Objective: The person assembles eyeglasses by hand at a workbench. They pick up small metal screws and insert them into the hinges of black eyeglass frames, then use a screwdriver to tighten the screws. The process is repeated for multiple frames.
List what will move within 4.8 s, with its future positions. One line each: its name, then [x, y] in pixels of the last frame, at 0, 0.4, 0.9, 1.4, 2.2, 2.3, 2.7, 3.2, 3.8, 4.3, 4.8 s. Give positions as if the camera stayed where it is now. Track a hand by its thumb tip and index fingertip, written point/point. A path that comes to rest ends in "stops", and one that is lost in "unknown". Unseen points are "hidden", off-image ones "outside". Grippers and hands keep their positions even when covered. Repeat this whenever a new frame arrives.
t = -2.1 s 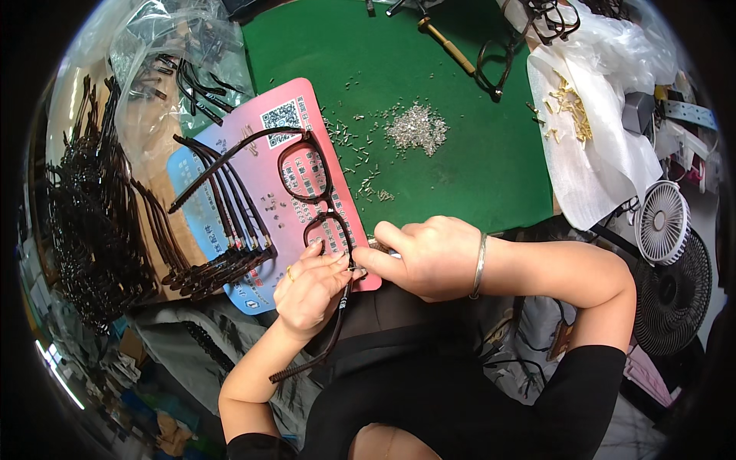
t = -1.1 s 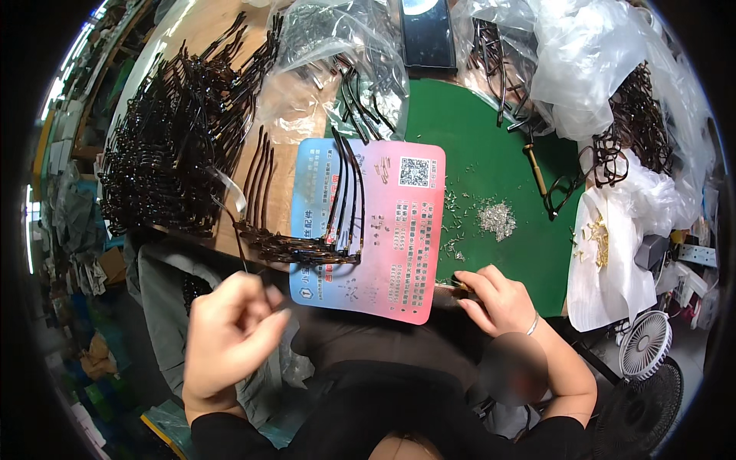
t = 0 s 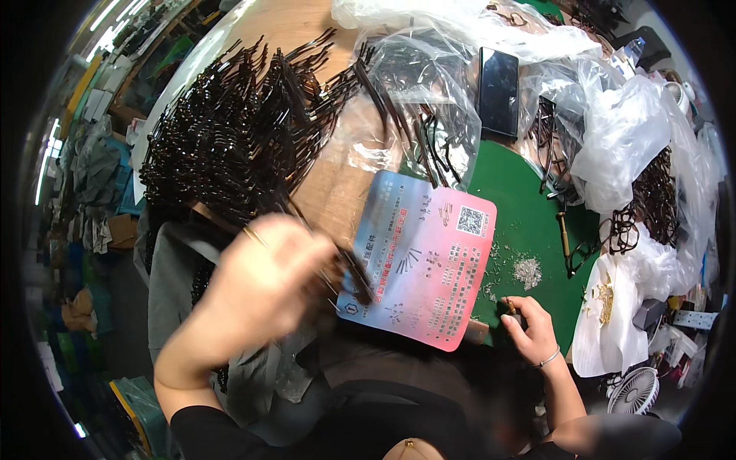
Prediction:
green electric screwdriver: [512, 310] [509, 315] [512, 325] [588, 290] [513, 335] [509, 336] [505, 339] [511, 320] [514, 308] [517, 307] [478, 326]
stack of dark eyeglasses: [322, 253] [240, 114] hidden hidden hidden hidden hidden hidden hidden hidden hidden
dark temple arm: hidden hidden hidden [442, 251] [466, 345] [465, 344] [462, 357] [444, 328] [446, 315] [443, 312] [457, 310]
left hand: [293, 267]/[317, 237] [217, 124]/[240, 105] [405, 170]/[415, 165] [431, 255]/[444, 233] [467, 350]/[473, 345] [466, 348]/[473, 345] [463, 356]/[472, 356] [444, 330]/[458, 319] [446, 316]/[459, 302] [445, 314]/[456, 303] [457, 310]/[466, 295]
right hand: [502, 320]/[505, 303] [500, 323]/[504, 307] [500, 330]/[504, 312] [576, 289]/[582, 291] [493, 342]/[494, 334] [490, 342]/[493, 334] [480, 358]/[479, 346] [497, 334]/[505, 307] [502, 315]/[505, 287] [503, 316]/[506, 286] [480, 337]/[474, 313]

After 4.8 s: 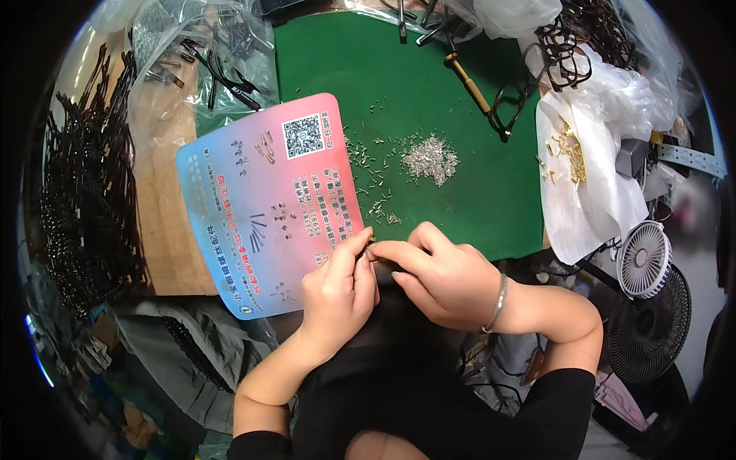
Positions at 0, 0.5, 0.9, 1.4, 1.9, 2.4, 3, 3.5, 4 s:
green electric screwdriver: [397, 263] [391, 261] [389, 257] [382, 258] [400, 260] [429, 224] [434, 235] [552, 156] [484, 286]
dark temple arm: [361, 253] [365, 248] [364, 245] [363, 247] [376, 243] [359, 213] hidden hidden hidden
dark temple arm: hidden hidden hidden hidden hidden hidden hidden [322, 242] [417, 320]
left hand: [362, 252]/[364, 228] [364, 253]/[363, 228] [361, 250]/[363, 224] [361, 247]/[361, 220] [370, 244]/[374, 215] [356, 206]/[367, 198] [379, 63]/[412, 49] [332, 250]/[340, 221] [424, 324]/[430, 307]
right hand: [407, 276]/[382, 249] [396, 275]/[377, 248] [390, 270]/[374, 246] [387, 269]/[374, 241] [405, 283]/[394, 243] [426, 245]/[420, 211] [424, 243]/[421, 220] [535, 162]/[543, 159] [454, 313]/[452, 299]

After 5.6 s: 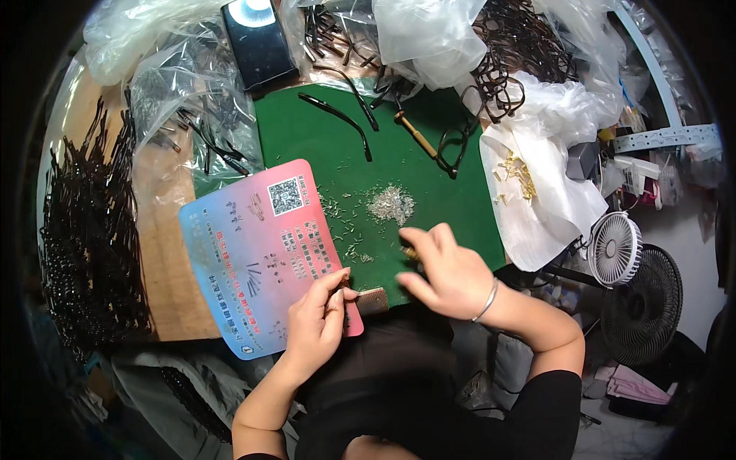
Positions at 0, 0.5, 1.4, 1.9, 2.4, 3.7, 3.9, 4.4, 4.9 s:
green electric screwdriver: [415, 258] [423, 247] [417, 247] [390, 276] [366, 290] [441, 210] [479, 143] [386, 313] [380, 264]
dark eyeglass front frame: [461, 138] [461, 138] [461, 138] [461, 138] [461, 138] [461, 138] [463, 141] [318, 283] [331, 300]
dark temple arm: hidden hidden hidden hidden hidden hidden [327, 322] [235, 255] [249, 290]
dark temple arm: [337, 290] [341, 290] [332, 291] [331, 290] [339, 287] [331, 340] [366, 331] [313, 313] [330, 306]
left hand: [338, 294]/[343, 270] [339, 295]/[346, 268] [336, 292]/[343, 272] [336, 292]/[336, 266] [339, 292]/[338, 263] [313, 286]/[318, 257] [324, 323]/[331, 258] [288, 266]/[286, 262] [300, 270]/[301, 264]
right hand: [403, 280]/[406, 232] [406, 260]/[395, 233] [410, 260]/[389, 229] [395, 281]/[375, 259] [366, 297]/[346, 277] [421, 211]/[436, 204] [466, 147]/[482, 150] [378, 316]/[383, 306] [371, 291]/[365, 244]

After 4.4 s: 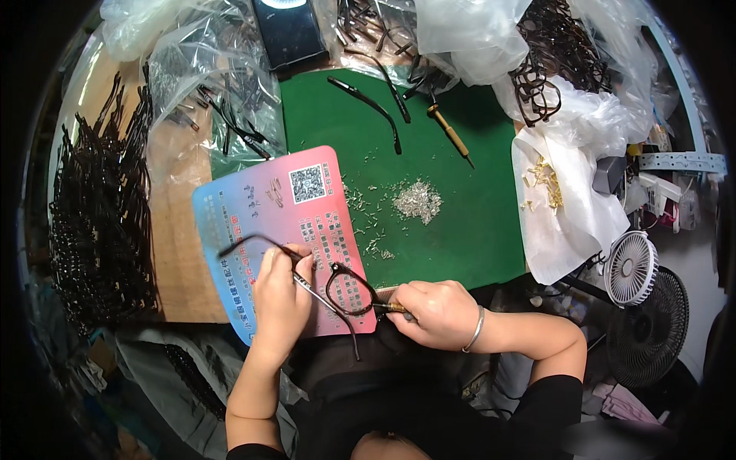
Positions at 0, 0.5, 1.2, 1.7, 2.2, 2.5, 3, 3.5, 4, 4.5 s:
green electric screwdriver: [403, 310] [402, 260] [427, 262] [419, 249] [418, 246] [412, 249] [396, 274] [393, 272] [388, 266] [409, 255]
dark eyeglass front frame: [336, 276] [347, 294] [350, 319] [353, 324] [352, 323] [351, 323] [350, 325] [351, 325] [352, 326] [343, 269]
dark temple arm: [251, 239] [262, 276] [300, 309] [313, 321] [317, 321] [317, 320] [290, 288] [292, 291] [302, 285] [282, 245]
dark temple arm: [328, 305] [339, 298] [362, 295] [361, 295] [361, 295] [360, 296] [368, 298] [369, 300] [362, 298] [370, 250]
left hand: [306, 255]/[304, 250] [318, 259]/[319, 254] [327, 271]/[333, 261] [331, 278]/[344, 264] [336, 281]/[347, 262] [331, 279]/[346, 262] [322, 278]/[345, 262] [322, 277]/[344, 261] [335, 271]/[346, 261] [310, 229]/[320, 202]
right hand: [394, 314]/[400, 303] [389, 287]/[388, 239] [425, 274]/[413, 241] [411, 264]/[391, 235] [410, 262]/[389, 232] [408, 262]/[380, 232] [385, 294]/[361, 275] [386, 291]/[363, 272] [387, 282]/[367, 261] [398, 275]/[385, 246]

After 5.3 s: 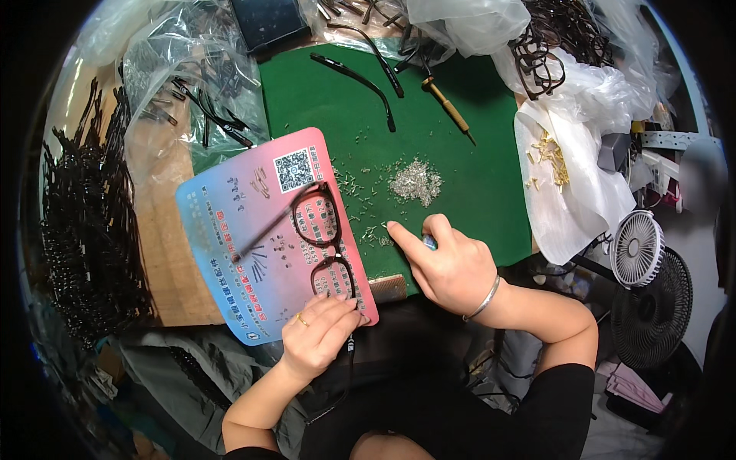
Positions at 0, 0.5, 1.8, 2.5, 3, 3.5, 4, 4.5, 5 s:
green electric screwdriver: [429, 242] [416, 282] [392, 284] [390, 283] [527, 189] [523, 214] [427, 273] [438, 267] [437, 260]
dark eyeglass front frame: [335, 250] [335, 240] [317, 250] [222, 312] stops
dark temple arm: [270, 225] [264, 201] [240, 172] [199, 215] [173, 247] stops
dark temple arm: [350, 368] [345, 367] [340, 366] [261, 233] stops
dark temple arm: hidden hidden hidden [231, 139] [281, 261] [357, 291] [382, 298] [392, 298] [377, 292]
left hand: [357, 319]/[354, 314] [354, 307]/[347, 303] [347, 312]/[344, 307] [222, 143]/[227, 128] [275, 260]/[277, 234] [354, 293]/[364, 271] [387, 306]/[394, 287] [387, 303]/[397, 284] [370, 297]/[379, 275]
right hand: [419, 256]/[395, 226] [409, 300]/[372, 286] [391, 307]/[371, 284] [393, 300]/[381, 275] [513, 189]/[516, 184] [502, 221]/[503, 212] [398, 286]/[408, 277] [398, 292]/[402, 279] [421, 278]/[423, 239]

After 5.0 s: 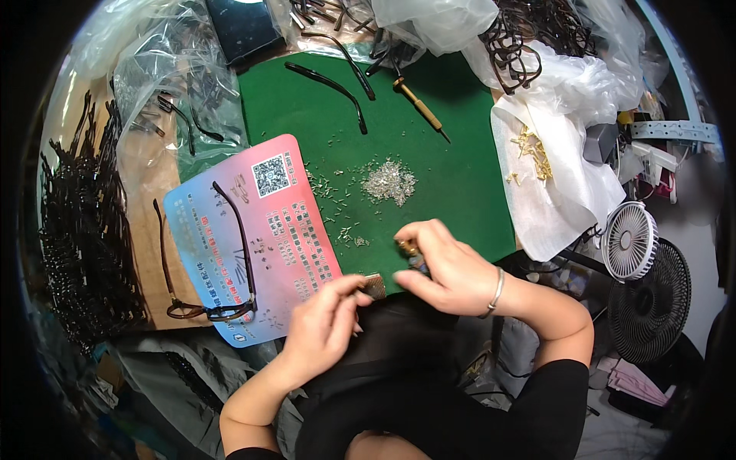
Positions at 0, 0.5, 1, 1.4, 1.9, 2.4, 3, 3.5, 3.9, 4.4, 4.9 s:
green electric screwdriver: [415, 259] [420, 238] [416, 237] [374, 281] [369, 280] [365, 278] [406, 262] [392, 266] [408, 267] [390, 231] [425, 248]
dark temple arm: [357, 292] [346, 274] [331, 277] [335, 274] [339, 271] [334, 271] [356, 287] [357, 292] [365, 292] [347, 277] [333, 276]
small gold screwdriver: [420, 105] [420, 105] [420, 105] [420, 105] [420, 105] [420, 105] [420, 105] [420, 105] [420, 105] [420, 105] [446, 130]
left hand: [350, 297]/[358, 275] [347, 279]/[350, 257] [333, 282]/[339, 262] [339, 279]/[336, 258] [334, 276]/[335, 256] [335, 274]/[335, 253] [351, 291]/[365, 284] [362, 291]/[371, 290] [372, 291]/[381, 285] [351, 287]/[348, 252] [339, 279]/[336, 255]
right hand: [399, 277]/[401, 239] [411, 251]/[392, 221] [412, 254]/[388, 224] [371, 300]/[354, 276] [361, 286]/[349, 279] [359, 286]/[345, 272] [381, 283]/[377, 257] [370, 287]/[375, 274] [383, 287]/[388, 274] [398, 240]/[390, 209] [447, 132]/[443, 124]

